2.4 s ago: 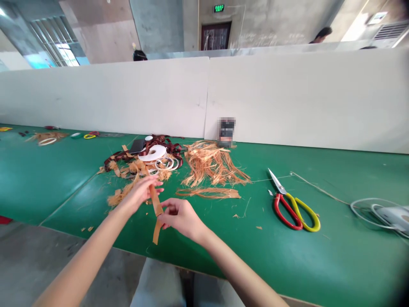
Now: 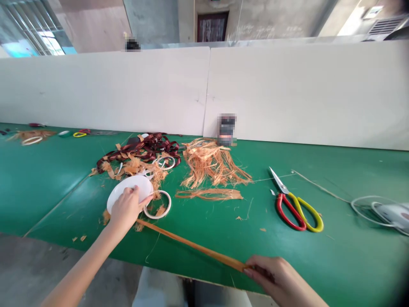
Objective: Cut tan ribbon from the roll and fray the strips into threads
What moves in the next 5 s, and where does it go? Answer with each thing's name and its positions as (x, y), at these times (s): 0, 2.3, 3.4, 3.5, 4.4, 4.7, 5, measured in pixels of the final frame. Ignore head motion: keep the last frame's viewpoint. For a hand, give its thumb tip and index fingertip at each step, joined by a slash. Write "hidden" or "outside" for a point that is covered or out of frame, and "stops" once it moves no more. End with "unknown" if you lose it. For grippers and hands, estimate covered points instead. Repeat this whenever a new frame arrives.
white spool of tan ribbon: (130, 194) (154, 203) stops
scissors with red and yellow handles: (291, 202) (370, 224) (234, 297) (230, 293) (254, 278) (243, 251) (207, 243)
bent tan ribbon strip: (214, 254) (252, 229) stops
tan ribbon strip: hidden hidden hidden hidden (176, 230) (185, 242) (176, 245)
thin white tape ring: (157, 205) (184, 196) stops
left hand: (150, 195)/(138, 188) (173, 249)/(179, 225) (188, 250)/(195, 224) (188, 250)/(195, 225) (179, 244)/(193, 238) (193, 259)/(201, 260) (188, 260)/(192, 273)
right hand: (244, 268)/(247, 282) (351, 213)/(352, 225) (222, 276)/outside (217, 267)/outside (230, 270)/(242, 293) (219, 243)/(222, 256) (193, 249)/(206, 252)

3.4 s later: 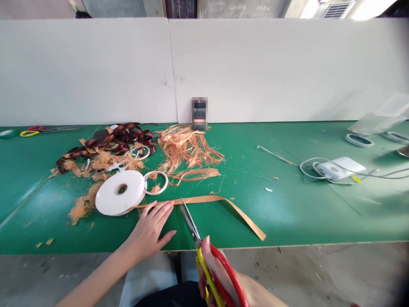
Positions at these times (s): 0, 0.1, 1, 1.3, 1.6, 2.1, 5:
scissors with red and yellow handles: (204, 254) (201, 252) (221, 236) (215, 218) (185, 218) (179, 222) hidden
tan ribbon strip: hidden hidden (159, 216) (168, 224) (160, 228) (167, 237) (217, 211)
left hand: (173, 230)/(178, 207) (173, 230)/(178, 208) (164, 227)/(177, 219) (176, 236)/(185, 235) (172, 239)/(177, 248) (146, 205)/(143, 185) (170, 208)/(172, 209)
right hand: (201, 243)/(204, 283) (197, 237)/(196, 274) (207, 237)/(219, 252) (197, 217)/(203, 228) (176, 228)/(188, 228) (185, 233)/(187, 230) unknown

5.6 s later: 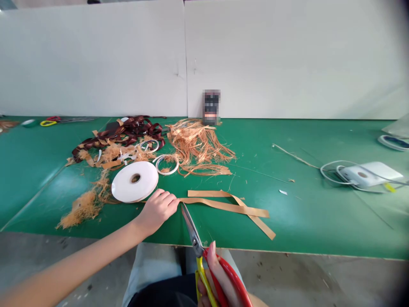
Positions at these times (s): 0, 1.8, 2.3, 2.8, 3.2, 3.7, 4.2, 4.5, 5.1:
white spool of tan ribbon: (135, 181) (135, 181) (128, 176) (123, 173) stops
scissors with red and yellow handles: hidden hidden (243, 187) (260, 160) (260, 148) stops
bent tan ribbon strip: (234, 197) (234, 197) (234, 197) (234, 197) (242, 197) (205, 168) stops
tan ribbon strip: (225, 206) (227, 212) (224, 211) (229, 210) (211, 196) (225, 165) (224, 144) (222, 163) (219, 157)
left hand: (178, 201)/(179, 203) (178, 208)/(183, 207) (147, 189)/(155, 189) (196, 225)/(207, 210) (191, 219)/(200, 201) (213, 149)/(210, 131) (208, 138)/(209, 137) (215, 144)/(220, 141) (215, 138)/(213, 131)

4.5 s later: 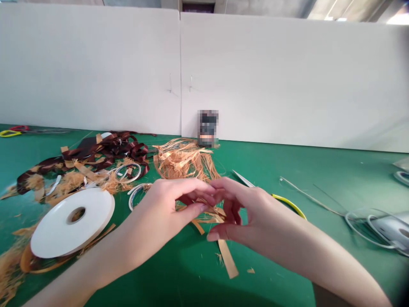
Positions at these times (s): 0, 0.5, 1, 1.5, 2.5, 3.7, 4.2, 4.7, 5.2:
tan ribbon strip: (222, 243) (217, 233) (238, 237) (257, 224) (240, 233) (203, 249) (194, 249) (214, 255) (207, 253)
left hand: (211, 203)/(219, 197) (212, 195)/(208, 177) (243, 164)/(238, 156) (263, 177)/(246, 163) (266, 193)/(250, 170) (245, 206)/(235, 185) (246, 200)/(238, 185) (244, 199)/(237, 186) (244, 199)/(233, 187)
right hand: (211, 222)/(209, 200) (212, 203)/(212, 214) (254, 183)/(257, 207) (271, 169)/(259, 187) (274, 164)/(262, 177) (260, 172)/(258, 172) (251, 191)/(253, 177) (250, 199)/(249, 177) (265, 177)/(271, 162)

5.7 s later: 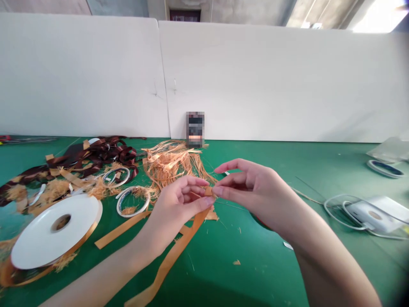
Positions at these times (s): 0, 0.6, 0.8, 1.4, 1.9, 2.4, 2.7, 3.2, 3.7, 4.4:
tan ribbon strip: (174, 254) (195, 215) (203, 210) (197, 211) (197, 213) (194, 221) (189, 222) (172, 213) (184, 232) (168, 275)
left hand: (215, 196)/(208, 185) (210, 210)/(203, 198) (208, 210)/(201, 198) (203, 209)/(196, 199) (200, 217)/(194, 208) (202, 227)/(200, 217) (194, 225)/(197, 219) (182, 210)/(182, 195) (209, 205)/(203, 191) (211, 213)/(199, 189)
right hand: (216, 187)/(216, 175) (220, 191)/(229, 185) (227, 189)/(230, 183) (207, 199)/(204, 204) (232, 184)/(228, 190) (226, 185)/(233, 200) (227, 197)/(230, 208) (225, 209)/(229, 190) (211, 209)/(203, 212) (224, 203)/(219, 205)

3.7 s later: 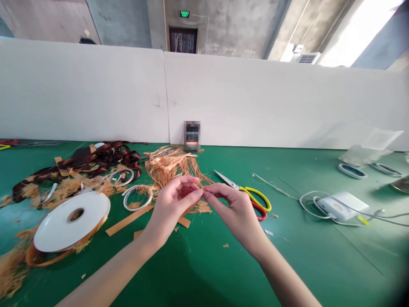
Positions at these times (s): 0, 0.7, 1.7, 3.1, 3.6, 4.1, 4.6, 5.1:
tan ribbon strip: (185, 209) (175, 230) (180, 232) (174, 233) (168, 234) (181, 231) (169, 221) (170, 226)
left hand: (202, 189)/(198, 182) (204, 191)/(195, 177) (209, 195)/(200, 191) (202, 199)/(195, 194) (201, 188)/(198, 189) (199, 189)/(188, 194) (200, 191)/(193, 183) (203, 194)/(197, 187)
right hand: (204, 193)/(199, 196) (212, 186)/(209, 187) (208, 191)/(211, 180) (210, 180)/(220, 174) (201, 191)/(208, 179) (201, 192)/(219, 183) (202, 186)/(217, 174) (212, 182)/(222, 178)

